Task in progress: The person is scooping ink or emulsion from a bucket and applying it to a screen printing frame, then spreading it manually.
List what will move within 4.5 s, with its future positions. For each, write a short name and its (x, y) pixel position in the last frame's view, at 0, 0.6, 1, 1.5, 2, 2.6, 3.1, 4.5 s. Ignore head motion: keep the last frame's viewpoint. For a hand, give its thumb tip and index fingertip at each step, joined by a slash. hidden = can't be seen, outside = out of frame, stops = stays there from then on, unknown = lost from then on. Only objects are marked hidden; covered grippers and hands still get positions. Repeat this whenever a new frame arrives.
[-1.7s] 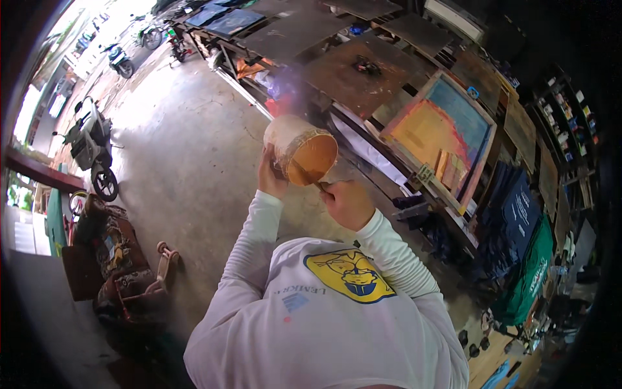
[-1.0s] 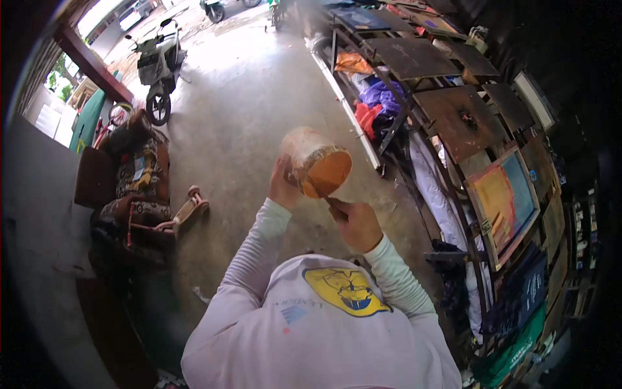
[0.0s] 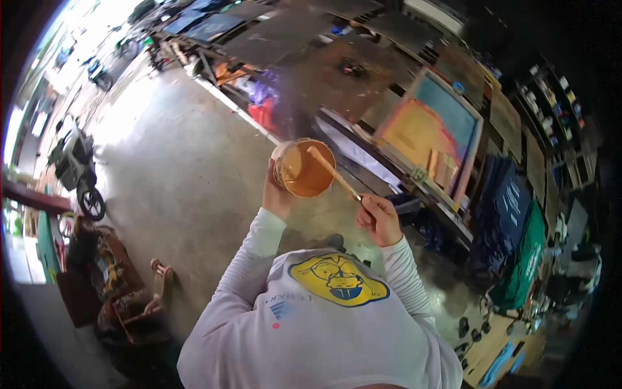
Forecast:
small bucket of orange ink: (303, 167) (395, 121) (394, 63) (398, 60) (395, 56) stops
thin ink spatula: (338, 177) (429, 147) (436, 116) (427, 114) (423, 115) (426, 119) (425, 159) (416, 150)
left hand: (271, 160)/(288, 150) (356, 117)/(370, 115) (371, 60)/(380, 65) (389, 57)/(392, 67) (371, 42)/(372, 51) (399, 76)/(401, 77) (385, 152)/(392, 130) (384, 157)/(391, 133)
right hand: (367, 199)/(352, 199) (439, 172)/(427, 167) (440, 136)/(432, 131) (430, 127)/(424, 123) (426, 126)/(421, 124) (429, 135)/(425, 130) (436, 173)/(431, 173) (430, 163)/(431, 162)

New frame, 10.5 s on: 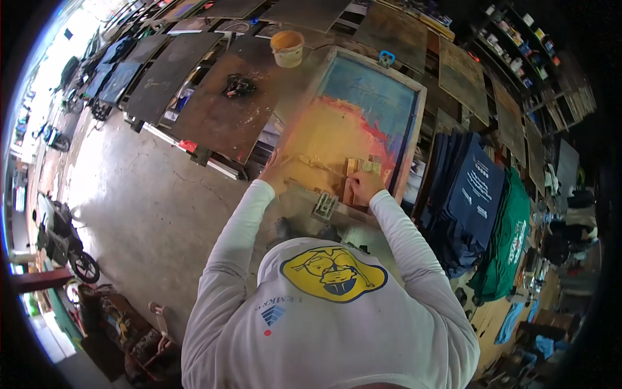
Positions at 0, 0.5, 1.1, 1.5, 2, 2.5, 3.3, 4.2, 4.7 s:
thin ink spatula: (330, 170) (326, 166) (319, 158) (322, 162) (318, 176) (308, 168) (310, 182) (304, 174) (303, 168)
left hand: (287, 183)/(294, 156) (292, 189)/(290, 172) (316, 197)/(316, 189) (325, 199)/(322, 194) (293, 201)/(295, 196) (271, 204)/(276, 199) (302, 179)/(306, 189) (301, 186)/(298, 194) (293, 177)/(292, 186)
right hand: (349, 179)/(351, 180) (337, 178)/(340, 178) (338, 178)/(339, 179) (337, 181)/(334, 187) (328, 187)/(323, 192) (311, 186)/(305, 191) (312, 183)/(305, 190) (368, 206)/(376, 200) (364, 208)/(381, 197)

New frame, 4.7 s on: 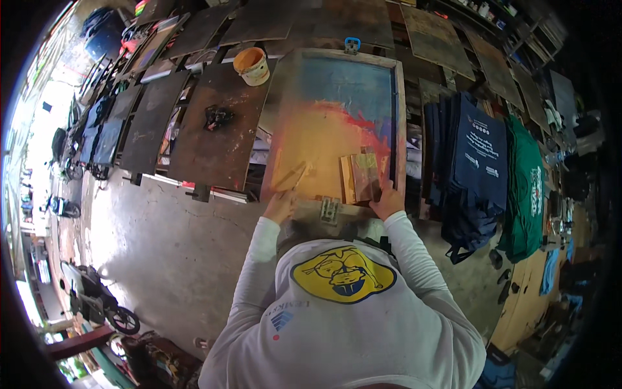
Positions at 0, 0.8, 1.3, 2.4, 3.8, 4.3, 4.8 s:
thin ink spatula: (299, 179) (299, 172) (299, 175) (295, 184) (285, 175) (293, 174) (297, 175)
wooden squeegee: (361, 178) (335, 158) (311, 151) (314, 155) (312, 152) (303, 161) (307, 162)
left hand: (292, 191)/(293, 200) (292, 182)/(290, 191) (293, 178)/(291, 192) (298, 188)/(296, 181) (280, 182)/(276, 182) (285, 180)/(284, 180) (289, 184)/(291, 180)
right hand: (371, 202)/(384, 186) (347, 178)/(353, 174) (326, 171)/(337, 160) (334, 174)/(339, 161) (332, 175)/(340, 165) (326, 184)/(333, 172) (331, 184)/(335, 173)

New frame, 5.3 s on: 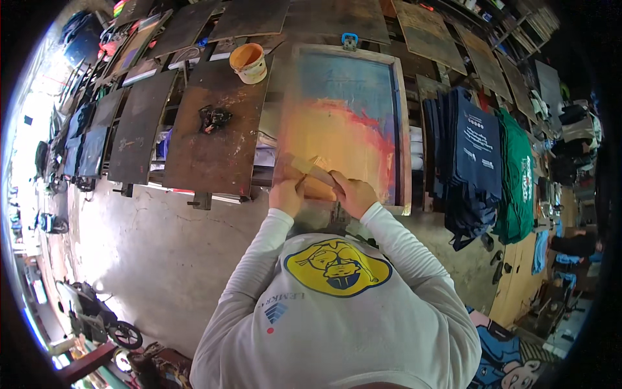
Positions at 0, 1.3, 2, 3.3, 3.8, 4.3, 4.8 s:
wooden squeegee: (315, 173) (321, 161) (318, 156) (326, 154) (326, 157) (324, 171) (326, 158)
left hand: (302, 185)/(298, 183) (299, 181)/(295, 179) (285, 181)/(277, 185) (292, 184)/(290, 177) (306, 190)/(304, 181) (310, 193)/(306, 188) (309, 197)/(305, 195)
right hand: (336, 191)/(334, 175) (332, 187)/(336, 171) (318, 182)/(328, 175) (334, 178)/(341, 172) (340, 177)/(341, 167) (344, 191)/(343, 177) (341, 179)/(343, 170)

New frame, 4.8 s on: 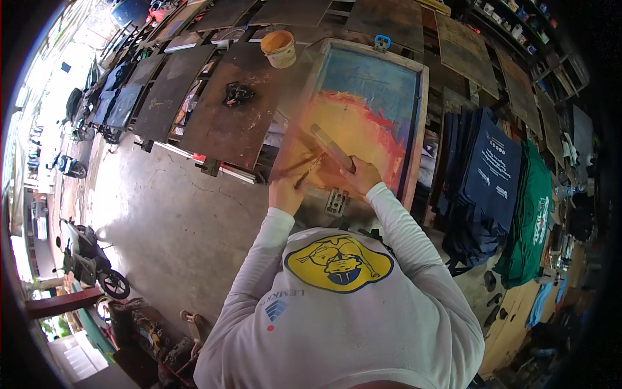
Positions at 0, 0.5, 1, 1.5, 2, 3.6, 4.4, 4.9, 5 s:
thin ink spatula: (306, 173) (305, 177) (309, 172) (302, 163) (294, 163) (304, 163) (312, 169) (303, 156) (302, 160)
wooden squeegee: (332, 149) (322, 163) (330, 152) (329, 148) (312, 155) (320, 148) (324, 155) (346, 138) (334, 143)
left hand: (305, 181)/(303, 178) (304, 183)/(303, 176) (305, 181)/(300, 180) (297, 170)/(296, 164) (293, 168)/(292, 163) (297, 166)/(288, 168) (307, 173)/(305, 171) (293, 164)/(291, 172) (296, 164)/(294, 172)
right hand: (342, 171)/(347, 163) (332, 184)/(338, 172) (339, 173)/(345, 165) (331, 172)/(341, 162) (309, 176)/(321, 166) (318, 168)/(328, 163) (330, 174)/(338, 163) (352, 161)/(356, 155) (342, 165)/(347, 157)

